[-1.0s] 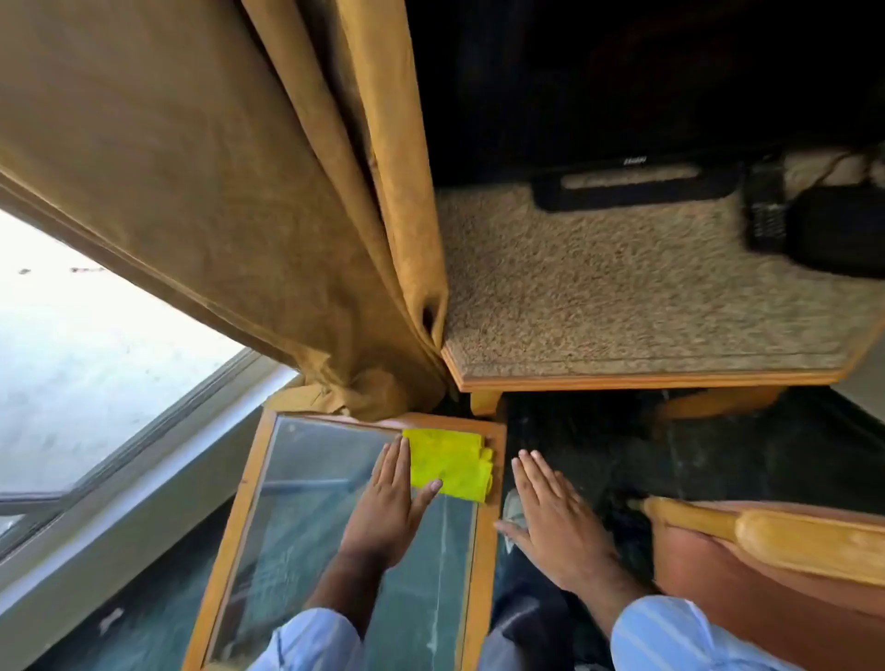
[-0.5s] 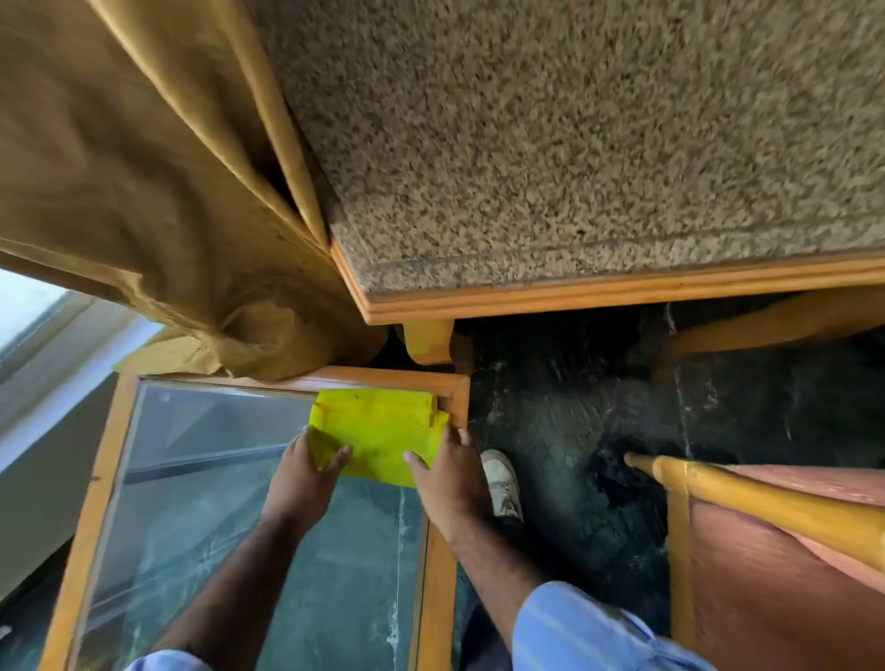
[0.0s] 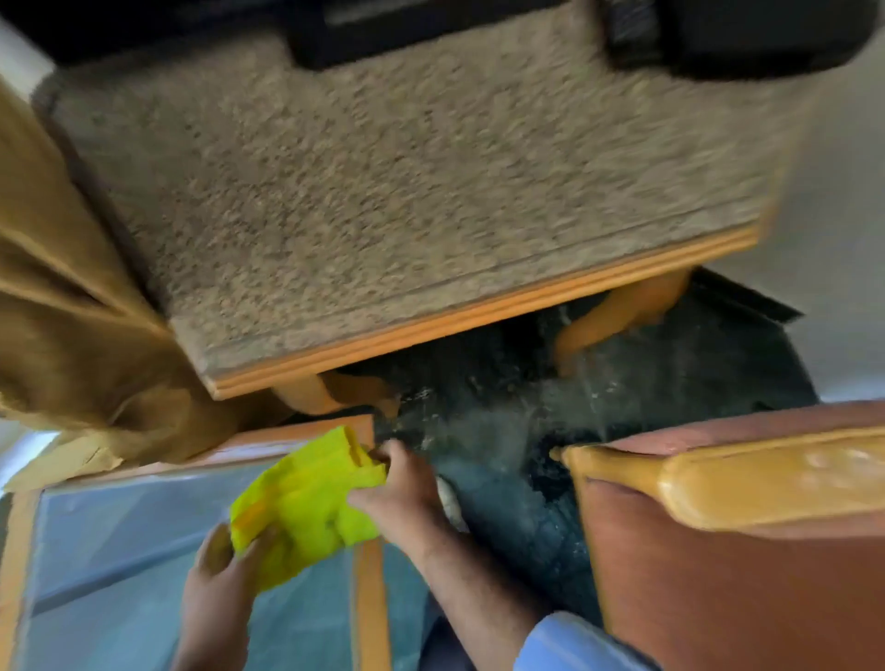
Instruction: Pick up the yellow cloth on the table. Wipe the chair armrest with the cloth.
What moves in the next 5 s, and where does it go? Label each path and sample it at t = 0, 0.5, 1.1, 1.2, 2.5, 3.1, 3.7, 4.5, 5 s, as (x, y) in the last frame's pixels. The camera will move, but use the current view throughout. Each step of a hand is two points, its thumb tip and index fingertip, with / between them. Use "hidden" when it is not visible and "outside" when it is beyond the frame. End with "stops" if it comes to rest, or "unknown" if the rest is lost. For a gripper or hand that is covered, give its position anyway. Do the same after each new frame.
yellow cloth: (307, 505) outside outside outside outside outside outside outside outside
left hand: (289, 533)/(275, 524) outside/(854, 416) outside outside outside outside unknown
right hand: (348, 498)/(363, 463) outside outside outside outside outside outside outside outside

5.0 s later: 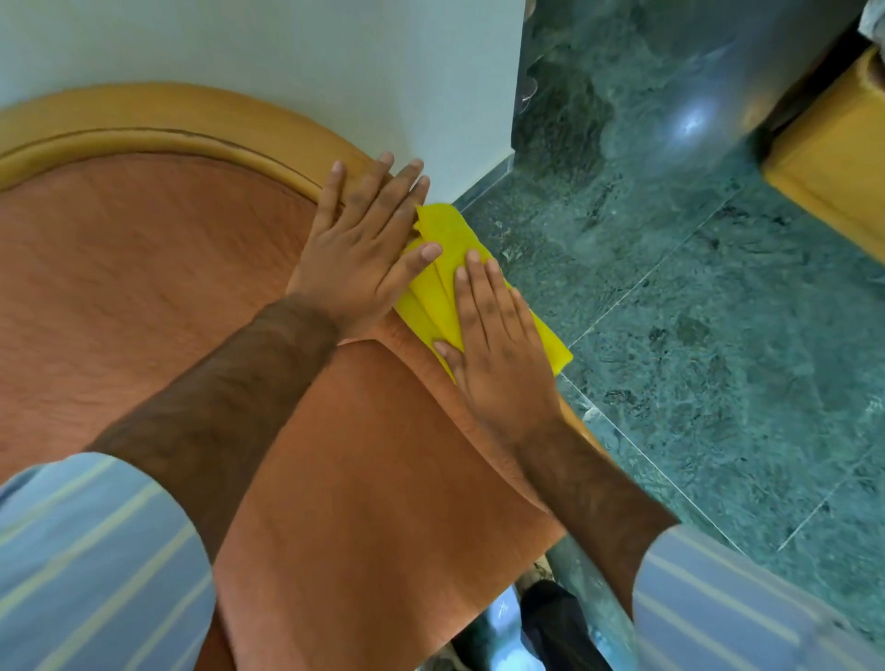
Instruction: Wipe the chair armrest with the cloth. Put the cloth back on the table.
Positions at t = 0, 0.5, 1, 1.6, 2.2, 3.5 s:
yellow cloth: (473, 296) (591, 481) (521, 367) (481, 326) (334, 433) outside
left hand: (433, 243)/(420, 183) (435, 246)/(418, 181) (438, 246)/(418, 180) (471, 286)/(391, 276) (282, 450)/(252, 426) outside
right hand: (444, 340)/(473, 279) (605, 545)/(600, 479) (502, 397)/(516, 344) (543, 361)/(544, 374) (390, 371)/(382, 367) outside

